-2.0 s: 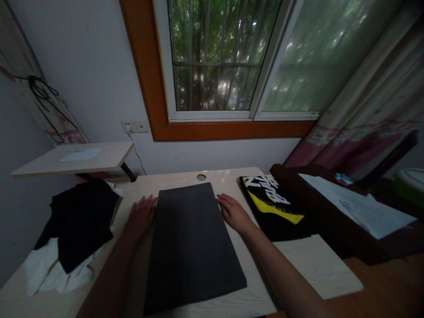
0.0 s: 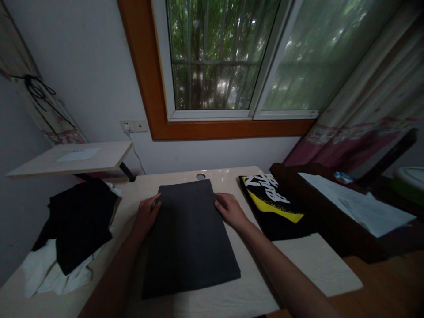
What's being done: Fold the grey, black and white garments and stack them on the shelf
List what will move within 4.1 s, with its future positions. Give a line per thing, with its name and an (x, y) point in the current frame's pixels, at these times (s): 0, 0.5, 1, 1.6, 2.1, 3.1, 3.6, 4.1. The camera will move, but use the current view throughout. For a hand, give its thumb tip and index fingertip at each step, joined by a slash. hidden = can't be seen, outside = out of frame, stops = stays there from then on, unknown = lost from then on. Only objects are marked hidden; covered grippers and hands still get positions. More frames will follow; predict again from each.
dark grey garment: (188, 229) (187, 226) (187, 227) (187, 228) (187, 228) (188, 229) (189, 231) (186, 212)
left hand: (160, 202)/(161, 195) (159, 202)/(160, 191) (157, 204)/(157, 192) (181, 207)/(184, 196) (161, 210)/(164, 199) (149, 248)/(165, 244) (152, 255)/(161, 243) (151, 212)/(151, 206)
right hand: (216, 203)/(214, 195) (218, 198)/(211, 192) (218, 201)/(213, 195) (191, 204)/(188, 192) (211, 207)/(210, 195) (226, 244)/(219, 242) (231, 239)/(225, 239) (221, 198)/(219, 191)

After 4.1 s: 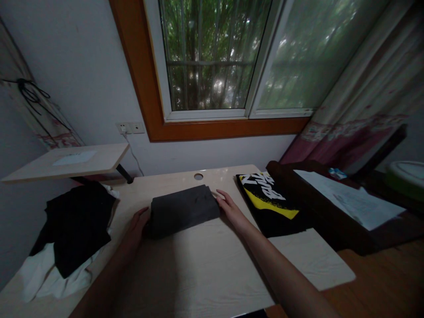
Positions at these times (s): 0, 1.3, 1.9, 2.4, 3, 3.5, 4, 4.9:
dark grey garment: (184, 211) (185, 221) stops
left hand: (148, 212)/(149, 207) (156, 207)/(149, 198) (153, 207)/(147, 199) (180, 215)/(182, 202) (163, 214)/(161, 203) (146, 217)/(148, 207) (148, 212)/(151, 204) (152, 214)/(149, 202)
right hand: (218, 197)/(216, 190) (211, 212)/(214, 188) (217, 210)/(215, 196) (192, 206)/(189, 196) (205, 208)/(207, 195) (222, 204)/(218, 197) (223, 200)/(219, 197) (216, 208)/(211, 197)

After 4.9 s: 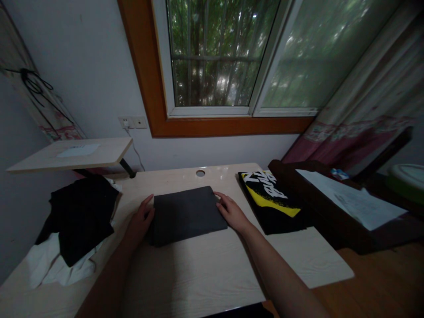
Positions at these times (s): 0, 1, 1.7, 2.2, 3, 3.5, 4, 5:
dark grey garment: (188, 215) (187, 215) (187, 217) (187, 217) (186, 214) (187, 212) (186, 213) (192, 226)
left hand: (155, 208)/(152, 196) (151, 205)/(153, 195) (175, 206)/(175, 196) (162, 206)/(163, 197) (166, 244)/(174, 227) (155, 234)/(167, 220) (154, 229)/(157, 214) (177, 219)/(181, 206)
right hand: (219, 204)/(214, 193) (221, 198)/(215, 194) (192, 202)/(191, 192) (205, 201)/(205, 190) (212, 200)/(210, 191) (213, 241)/(207, 218) (221, 223)/(216, 214) (210, 206)/(207, 194)

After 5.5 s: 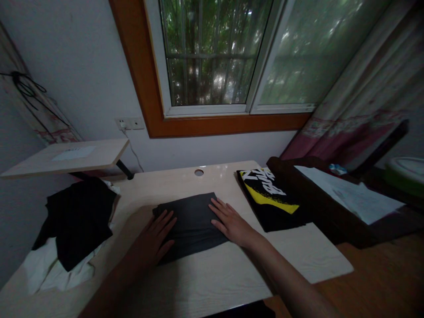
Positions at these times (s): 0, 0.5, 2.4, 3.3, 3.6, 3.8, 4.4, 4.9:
dark grey garment: (190, 225) (191, 224) (184, 218) (185, 218) (185, 218) (186, 217) (182, 215) (183, 215)
left hand: (171, 241)/(177, 219) (155, 257)/(172, 233) (154, 199)/(155, 194) (159, 216)/(161, 203) (152, 226)/(159, 213) (162, 249)/(170, 231) (140, 216)/(145, 203) (152, 218)/(148, 202)
right hand: (214, 222)/(209, 206) (230, 249)/(219, 222) unknown

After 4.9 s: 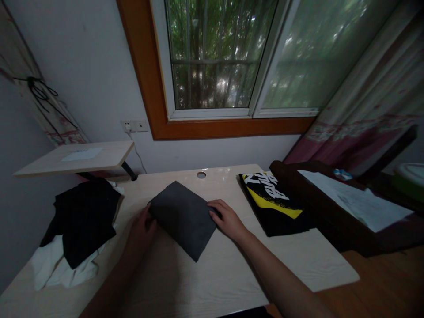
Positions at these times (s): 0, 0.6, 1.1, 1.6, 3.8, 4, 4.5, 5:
dark grey garment: (185, 216) (187, 223) (188, 221) (193, 225) hidden (276, 195) stops
left hand: (155, 219)/(151, 203) (172, 200)/(162, 194) (174, 200)/(162, 188) (176, 204)/(172, 191) (181, 210)/(185, 201) (183, 211)/(186, 203) stops
right hand: (212, 213)/(206, 207) (206, 230)/(209, 233) (209, 211)/(210, 202) (205, 213)/(201, 205) unknown

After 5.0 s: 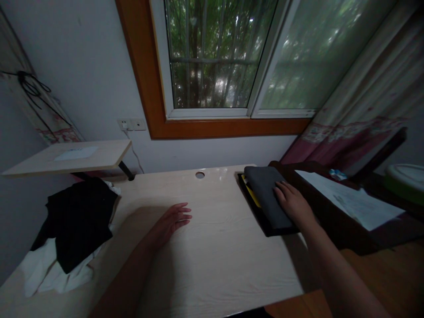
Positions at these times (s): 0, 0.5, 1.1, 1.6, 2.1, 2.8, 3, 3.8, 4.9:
black garment with white logo: (80, 219) (80, 219) (80, 219) (80, 219) (78, 221) (134, 209) (160, 212) (183, 221) (172, 208)
left hand: (183, 213)/(186, 206) (182, 213)/(186, 206) (181, 213)/(185, 206) (165, 204)/(168, 199) (110, 206)/(91, 196) (158, 216)/(164, 213) (183, 230)/(195, 226) (176, 220)/(174, 201) (115, 205)/(114, 200)
right hand: (276, 190)/(275, 183) (263, 185)/(263, 176) (232, 206)/(231, 196) (220, 210)/(220, 199) (221, 210)/(219, 200) (221, 210)/(218, 200) (220, 210)/(216, 200) (217, 222)/(205, 214) unknown

